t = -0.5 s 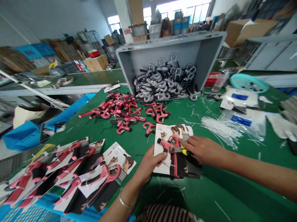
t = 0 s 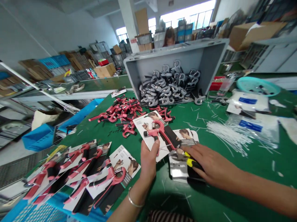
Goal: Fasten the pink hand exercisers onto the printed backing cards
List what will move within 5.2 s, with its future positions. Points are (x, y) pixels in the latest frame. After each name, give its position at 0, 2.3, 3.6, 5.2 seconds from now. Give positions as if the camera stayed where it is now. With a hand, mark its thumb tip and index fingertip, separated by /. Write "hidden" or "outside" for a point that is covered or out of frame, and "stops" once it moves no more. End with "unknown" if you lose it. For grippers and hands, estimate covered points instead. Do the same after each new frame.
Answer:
yellow-handled cutting pliers: (190, 162) (242, 193) stops
backing card with pink exerciser attached: (157, 134) (74, 163) stops
printed backing card: (184, 155) (184, 155) (163, 153) (167, 147)
white zip tie: hidden (226, 153) (165, 144) (166, 143)
left hand: (157, 141)/(154, 136) (167, 149)/(164, 144) unknown
right hand: (191, 166)/(181, 153) (224, 163)/(224, 166) (165, 145)/(164, 147) (171, 144)/(166, 144)

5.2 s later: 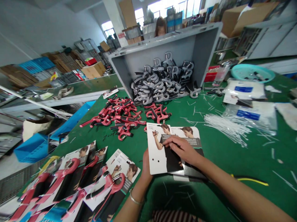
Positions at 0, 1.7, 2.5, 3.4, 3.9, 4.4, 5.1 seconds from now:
printed backing card: (165, 149) (204, 150) (197, 156) (183, 156) (179, 179) (183, 177) (182, 184)
white zip tie: hidden (220, 113) (218, 118) (193, 130) (189, 161) (178, 141) (171, 147)
right hand: (169, 144)/(164, 145) (230, 116)/(227, 113) (231, 126)/(224, 122) (203, 129)/(200, 130) (182, 161)/(177, 162) (168, 151)/(167, 154) (163, 155)/(166, 156)

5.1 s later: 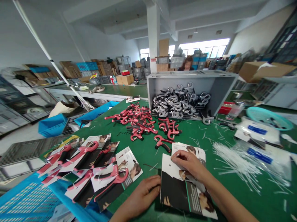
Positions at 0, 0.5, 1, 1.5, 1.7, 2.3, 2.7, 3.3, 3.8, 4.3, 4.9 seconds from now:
printed backing card: (185, 187) (182, 190) (181, 188) (181, 197) (176, 182) (185, 166) stops
pink hand exerciser: (163, 143) (163, 143) (163, 143) (163, 143) (163, 143) (179, 125) (181, 161) (183, 169) stops
white zip tie: (178, 158) (175, 163) (170, 173) (165, 176) (171, 177) (192, 181) stops
left hand: (164, 189)/(171, 192) (168, 173)/(173, 175) (166, 177)/(164, 163) (162, 171)/(161, 172) (150, 166)/(148, 163) (167, 171)/(165, 167) (171, 155)/(170, 148) (183, 156)/(186, 156) (184, 158)/(186, 157) (184, 159)/(186, 159) (185, 159)/(186, 161)
right hand: (172, 159)/(173, 162) (170, 164)/(169, 166) (167, 178)/(166, 170) (171, 171)/(170, 173) (170, 141)/(168, 141) (178, 123)/(181, 127) (184, 155)/(185, 159) (186, 162)/(186, 165) (186, 162)/(184, 166) (185, 163)/(184, 166) (186, 158)/(184, 155)

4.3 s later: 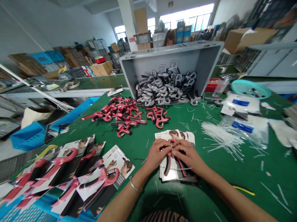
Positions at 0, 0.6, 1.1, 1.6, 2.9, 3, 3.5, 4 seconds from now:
printed backing card: (175, 157) (175, 157) (175, 157) (169, 155) (176, 154) stops
pink hand exerciser: (173, 156) (174, 154) (169, 155) (167, 152) (175, 151) (175, 150) stops
white zip tie: (183, 169) (183, 169) (177, 167) (163, 164) (175, 160) (175, 160) (175, 162) (171, 161)
left hand: (172, 148)/(174, 147) (172, 148)/(173, 150) (165, 170)/(160, 161) (158, 166)/(159, 166) (173, 162)/(174, 161) (172, 162)/(173, 161) (174, 164)/(175, 164) (170, 162)/(172, 166)
right hand: (173, 151)/(173, 155) (174, 146)/(172, 143) (183, 166)/(176, 165) (167, 159)/(165, 158) (180, 160)/(182, 164) (180, 161)/(182, 165) (178, 163)/(178, 166) (174, 164)/(175, 165)

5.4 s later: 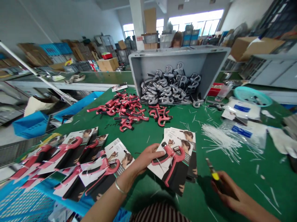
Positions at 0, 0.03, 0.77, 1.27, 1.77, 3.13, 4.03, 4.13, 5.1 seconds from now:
yellow-handled cutting pliers: (213, 180) (213, 179) (191, 155) (188, 160) (176, 162) (227, 182) stops
printed backing card: (172, 162) (173, 160) (171, 159) (172, 164) (148, 131) (62, 150) stops
pink hand exerciser: (171, 160) (172, 159) (169, 159) (170, 161) (151, 132) (59, 151) stops
printed backing card: (187, 148) (187, 148) (187, 148) (187, 148) (187, 148) (187, 148) (163, 141) (160, 145) (161, 145)
white zip tie: hidden hidden hidden hidden hidden hidden (209, 152) (204, 146) (162, 140)
left hand: (165, 153)/(166, 149) (166, 153)/(167, 148) (168, 150)/(167, 148) (167, 151)/(166, 152) (142, 139)/(142, 137) (133, 143)/(134, 140) (152, 146)/(152, 143) (150, 148)/(149, 147) (158, 145)/(157, 146)

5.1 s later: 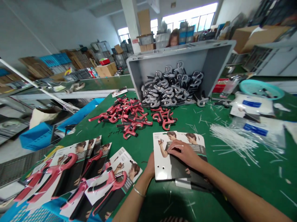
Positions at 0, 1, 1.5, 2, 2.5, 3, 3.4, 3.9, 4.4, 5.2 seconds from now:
printed backing card: (171, 155) (177, 157) (177, 156) (176, 157) (177, 158) (175, 159) (176, 159) (178, 159) (179, 158) (181, 157)
white zip tie: (171, 148) (174, 148) hidden hidden hidden hidden (173, 148) (174, 148) (175, 148) (177, 147)
left hand: (167, 153)/(165, 153) (170, 160)/(170, 159) (167, 158)/(167, 160) (168, 159)/(168, 161) (167, 160)/(167, 161) (167, 159)/(167, 161) (169, 160)/(168, 158) (170, 160)/(171, 160) (171, 160)/(170, 157) (171, 161)/(173, 158)
right hand: (168, 150)/(168, 152) (176, 149)/(173, 150) (175, 151)/(171, 152) (175, 150)/(172, 151) (175, 151)/(172, 152) (175, 152)/(172, 153) (177, 149)/(173, 150) (178, 149)/(174, 150) stops

